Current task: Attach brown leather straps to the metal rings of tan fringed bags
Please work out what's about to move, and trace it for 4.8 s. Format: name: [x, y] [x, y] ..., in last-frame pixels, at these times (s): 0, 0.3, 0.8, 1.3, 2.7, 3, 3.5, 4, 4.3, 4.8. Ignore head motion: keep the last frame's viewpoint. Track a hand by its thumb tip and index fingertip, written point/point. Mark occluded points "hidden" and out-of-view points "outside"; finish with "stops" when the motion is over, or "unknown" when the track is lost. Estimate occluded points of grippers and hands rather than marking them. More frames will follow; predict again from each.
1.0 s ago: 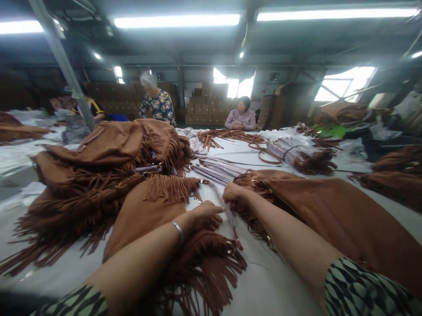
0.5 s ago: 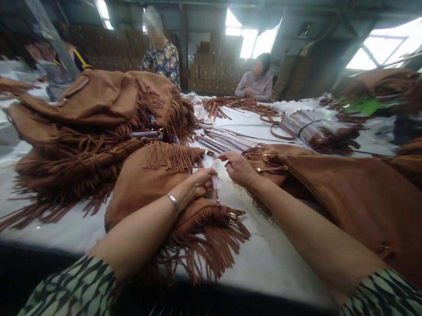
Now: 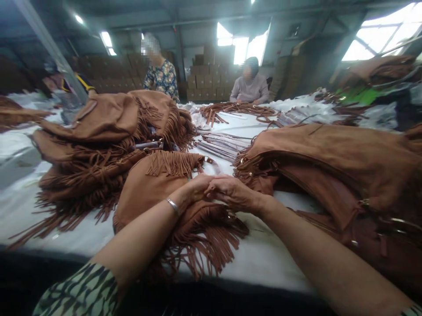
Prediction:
tan fringed bag: [162, 193] [162, 193] [164, 202] [163, 197] [161, 195] stops
plastic-wrapped brown leather strap: [216, 172] [230, 177] [238, 185] [227, 178] [219, 179] [220, 181] stops
left hand: [220, 175]/[219, 180] [220, 201]/[217, 190] [227, 214]/[217, 210] [224, 208]/[215, 207] [219, 205]/[214, 193] [220, 213]/[219, 191] [220, 214]/[213, 210] [221, 215]/[213, 211] [223, 218]/[214, 212] [221, 214]/[216, 208]
right hand: [210, 193]/[209, 196] [228, 191]/[227, 198] [239, 197]/[240, 206] [232, 188]/[232, 199] [223, 192]/[226, 200] [220, 195]/[226, 204] [221, 197]/[225, 205] [219, 200]/[223, 207] [219, 201]/[226, 210] [222, 196]/[225, 204]

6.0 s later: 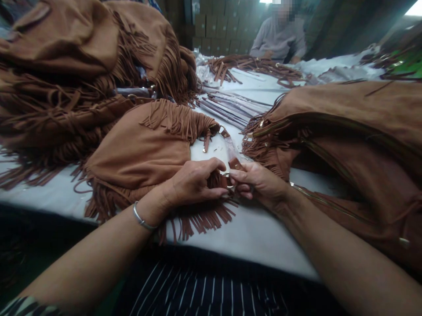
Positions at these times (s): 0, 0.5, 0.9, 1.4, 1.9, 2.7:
plastic-wrapped brown leather strap: [231, 149] [233, 151] [235, 149] [235, 145] [249, 158] [247, 159]
left hand: [224, 191]/[224, 173] [225, 189]/[222, 174] [226, 186]/[223, 171] [227, 180]/[225, 167] [230, 184]/[225, 171] [228, 189]/[224, 180]
right hand: [228, 172]/[233, 179] [227, 169]/[233, 179] [229, 168]/[233, 179] [233, 163]/[231, 173] [243, 190]/[245, 200] [236, 188]/[250, 196]

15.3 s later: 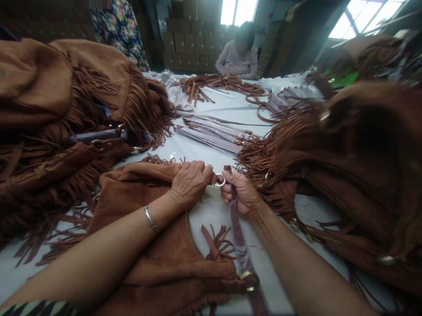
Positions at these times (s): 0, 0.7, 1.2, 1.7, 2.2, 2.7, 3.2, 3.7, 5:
tan fringed bag: [158, 248] [154, 250] [140, 259] [136, 259] [143, 251] [142, 245] [137, 247] [136, 249] [132, 252]
plastic-wrapped brown leather strap: [241, 250] [258, 248] [260, 260] [267, 242] [254, 221] [258, 217] [256, 221] [261, 235] [266, 249]
left hand: [209, 175]/[207, 174] [218, 192]/[214, 178] [214, 198]/[214, 185] [213, 202]/[214, 189] [213, 205]/[214, 193] [213, 207]/[213, 195] [212, 212]/[215, 198] [213, 210]/[215, 197] [213, 218]/[209, 205]
right hand: [222, 171]/[221, 179] [224, 172]/[224, 182] [227, 178]/[221, 182] [222, 184]/[226, 198] [221, 186]/[227, 200] [220, 190]/[229, 203] [220, 196]/[228, 207] [219, 198]/[226, 213] [217, 206]/[226, 222]

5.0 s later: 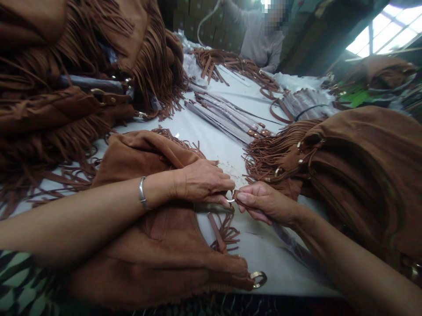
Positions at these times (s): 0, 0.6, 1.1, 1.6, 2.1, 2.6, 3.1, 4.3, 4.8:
tan fringed bag: [160, 230] [161, 233] [156, 231] [153, 230] [156, 227] [160, 230] [165, 225] [126, 277] [126, 277]
plastic-wrapped brown leather strap: [289, 241] [284, 268] [294, 231] [290, 223] [289, 224] [284, 260] [286, 231] [259, 202] [283, 191]
left hand: [231, 204]/[223, 191] [232, 200]/[224, 186] [232, 188]/[224, 176] [231, 184]/[228, 173] [232, 184]/[224, 175] [231, 185]/[221, 177] [231, 175]/[231, 161] [264, 232]/[232, 230] [248, 216]/[248, 224]
right hand: [238, 193]/[241, 210] [237, 194]/[236, 211] [238, 182]/[239, 197] [241, 176]/[243, 192] [242, 177]/[244, 192] [238, 180]/[236, 197] [252, 166]/[241, 182] [282, 166]/[273, 175] unknown

